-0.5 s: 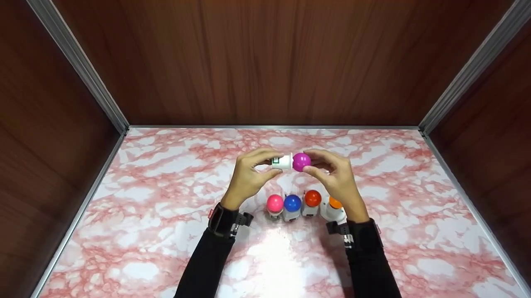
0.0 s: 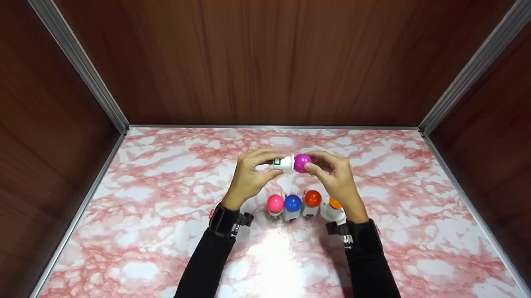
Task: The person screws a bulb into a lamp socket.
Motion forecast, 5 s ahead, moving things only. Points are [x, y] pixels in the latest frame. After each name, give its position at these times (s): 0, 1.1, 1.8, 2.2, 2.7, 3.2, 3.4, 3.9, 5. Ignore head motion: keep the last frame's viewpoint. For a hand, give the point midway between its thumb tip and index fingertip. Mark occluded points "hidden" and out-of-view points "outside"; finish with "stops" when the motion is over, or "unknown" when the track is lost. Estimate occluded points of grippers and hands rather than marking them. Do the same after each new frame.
left hand: [288, 161] [288, 160] [287, 161] [288, 161] [288, 162] [287, 158] [287, 158] [287, 159] [278, 158]

